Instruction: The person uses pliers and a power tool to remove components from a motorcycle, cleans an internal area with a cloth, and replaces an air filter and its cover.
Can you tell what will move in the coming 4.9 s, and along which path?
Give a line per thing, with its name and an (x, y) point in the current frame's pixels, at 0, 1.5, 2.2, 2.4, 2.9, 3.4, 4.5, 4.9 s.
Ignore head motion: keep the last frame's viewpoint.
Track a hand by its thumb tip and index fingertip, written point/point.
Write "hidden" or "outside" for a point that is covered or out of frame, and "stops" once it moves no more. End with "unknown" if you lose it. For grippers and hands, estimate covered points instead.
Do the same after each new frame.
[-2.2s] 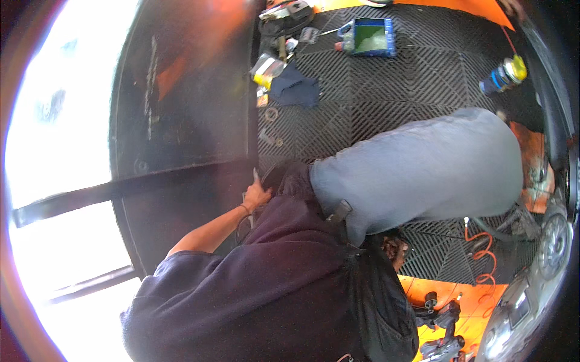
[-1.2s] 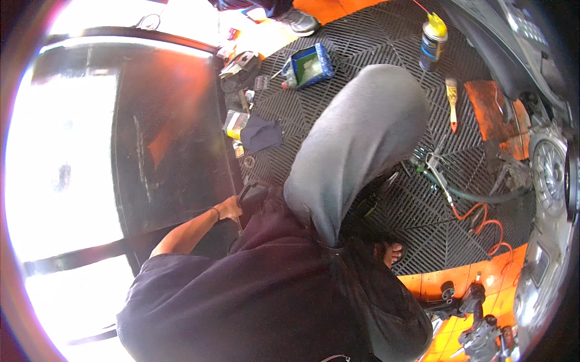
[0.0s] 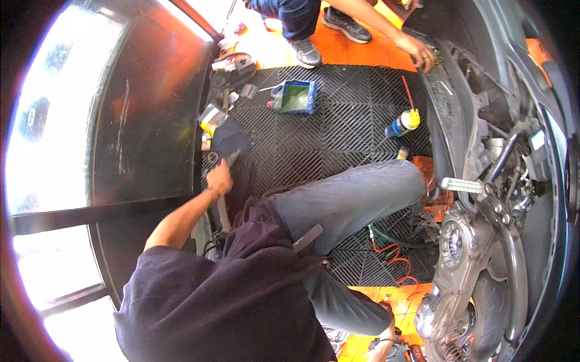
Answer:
black plastic air filter housing with intake hose: (237, 188) (361, 319) outside (432, 356) (462, 326) (461, 325) (465, 327) (466, 323)
left hand: (225, 177)/(223, 167) (366, 329)/(385, 336) (498, 235)/(497, 211) (496, 231)/(494, 232) (484, 246)/(473, 247) (483, 255)/(473, 249) (466, 267)/(480, 244) (468, 265)/(479, 242)
right hand: (379, 305)/(378, 301) (358, 271)/(367, 268) outside (422, 360)/(427, 355) (445, 334)/(448, 331) (443, 337)/(450, 329) (449, 331)/(450, 321) (453, 327)/(444, 316)

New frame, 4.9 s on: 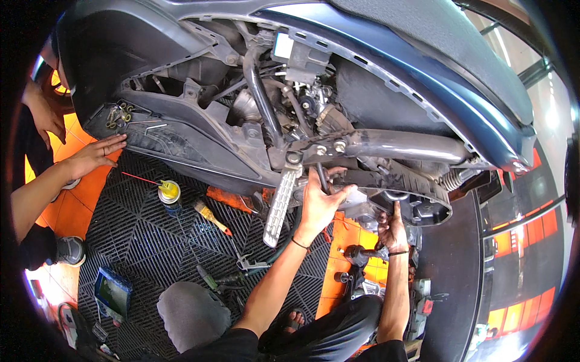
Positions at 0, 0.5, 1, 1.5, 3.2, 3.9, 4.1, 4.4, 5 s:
black plastic air filter housing with intake hose: (404, 194) (405, 192) (415, 191) (417, 194) (416, 195) (417, 193) (414, 190) stops
left hand: (352, 189)/(334, 170) (354, 187)/(335, 170) (353, 189)/(333, 166) (317, 165)/(292, 135) (332, 161)/(315, 134) (335, 163)/(318, 136) (332, 162)/(315, 135) (333, 160)/(316, 136) (334, 158)/(317, 134)
right hand: (399, 200)/(385, 209) (406, 212)/(405, 214) (348, 156)/(351, 146) (355, 154)/(361, 140) (348, 151)/(359, 137) (353, 151)/(359, 133) (347, 149)/(354, 132) (342, 150)/(350, 135) (335, 133)/(352, 126)

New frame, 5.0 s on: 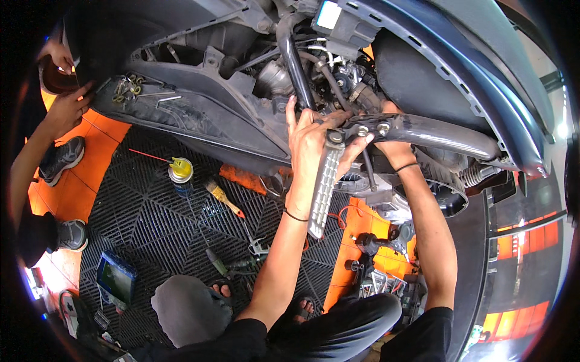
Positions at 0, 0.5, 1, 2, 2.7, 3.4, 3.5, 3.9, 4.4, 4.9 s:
left hand: (369, 141)/(352, 115) (367, 140)/(352, 115) (363, 139)/(351, 115) (367, 141)/(351, 116) (368, 141)/(349, 119) (377, 145)/(359, 116) (369, 142)/(350, 117) (362, 144)/(347, 117) (161, 66)/(159, 71) (152, 94)/(153, 86)
right hand: (363, 116)/(381, 110) (367, 113)/(381, 97) (359, 112)/(378, 97) (353, 108)/(376, 100) (350, 107)/(367, 100) (374, 122)/(388, 98) (369, 116)/(378, 92) (368, 102)/(369, 89) (364, 100)/(366, 90) (353, 104)/(368, 86)

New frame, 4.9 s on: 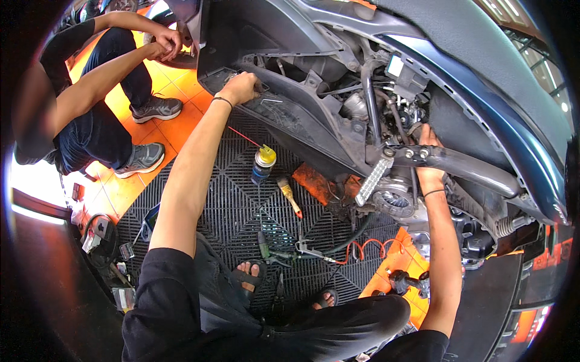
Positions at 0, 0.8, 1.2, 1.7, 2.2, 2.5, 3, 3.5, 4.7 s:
small black-handled screwdriver: (260, 88) (309, 75) (399, 118) (411, 119) (406, 113) (402, 109) (397, 103) hidden (397, 104)
left hand: (255, 93)/(257, 87) (306, 80)/(305, 76) (390, 122)/(392, 120) (394, 124)/(397, 122) (398, 125)/(400, 124) (393, 116)/(407, 106) (404, 105)/(375, 107) (397, 110)/(388, 106) (404, 106)/(373, 103)
right hand: (412, 138)/(426, 124) (404, 138)/(419, 128) (413, 141)/(422, 127) (415, 143)/(422, 129) (406, 143)/(414, 122) (403, 132)/(403, 119) (398, 129)/(397, 117) (403, 127)/(404, 121) (407, 128)/(413, 121)

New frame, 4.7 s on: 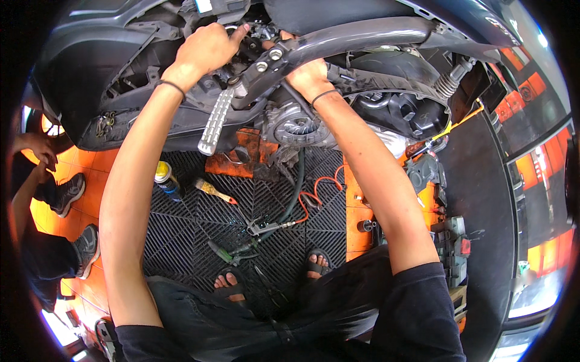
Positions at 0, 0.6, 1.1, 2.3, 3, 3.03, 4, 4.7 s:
small black-handled screwdriver: (237, 36) (267, 35) (252, 38) (260, 35) (254, 37) (251, 35) (262, 35) (263, 34)
left hand: (249, 33)/(218, 53) (264, 38)/(261, 28) (250, 43)/(247, 41) (260, 41)/(250, 42) (275, 43)/(235, 53) (269, 40)/(231, 50) (272, 36)/(261, 49) (262, 37)/(247, 36)
right hand: (274, 54)/(277, 44) (281, 59)/(274, 47) (276, 58)/(270, 46) (283, 60)/(276, 43) (286, 58)/(285, 41) (284, 59)/(282, 43) (281, 56)/(274, 42) (279, 59)/(270, 43)

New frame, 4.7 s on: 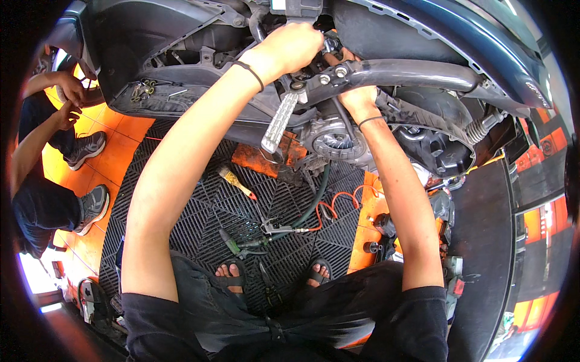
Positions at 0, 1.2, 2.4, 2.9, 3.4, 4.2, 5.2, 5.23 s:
small black-handled screwdriver: (324, 45) (334, 41) (324, 47) (329, 50) (328, 41) (328, 44) (313, 42) (314, 43)
left hand: (323, 48)/(309, 44) (332, 52)/(318, 49) (328, 43)/(309, 60) (332, 45)/(319, 59) (311, 52)/(311, 49) (339, 52)/(310, 50) (324, 34)/(299, 58) (326, 34)/(302, 60)

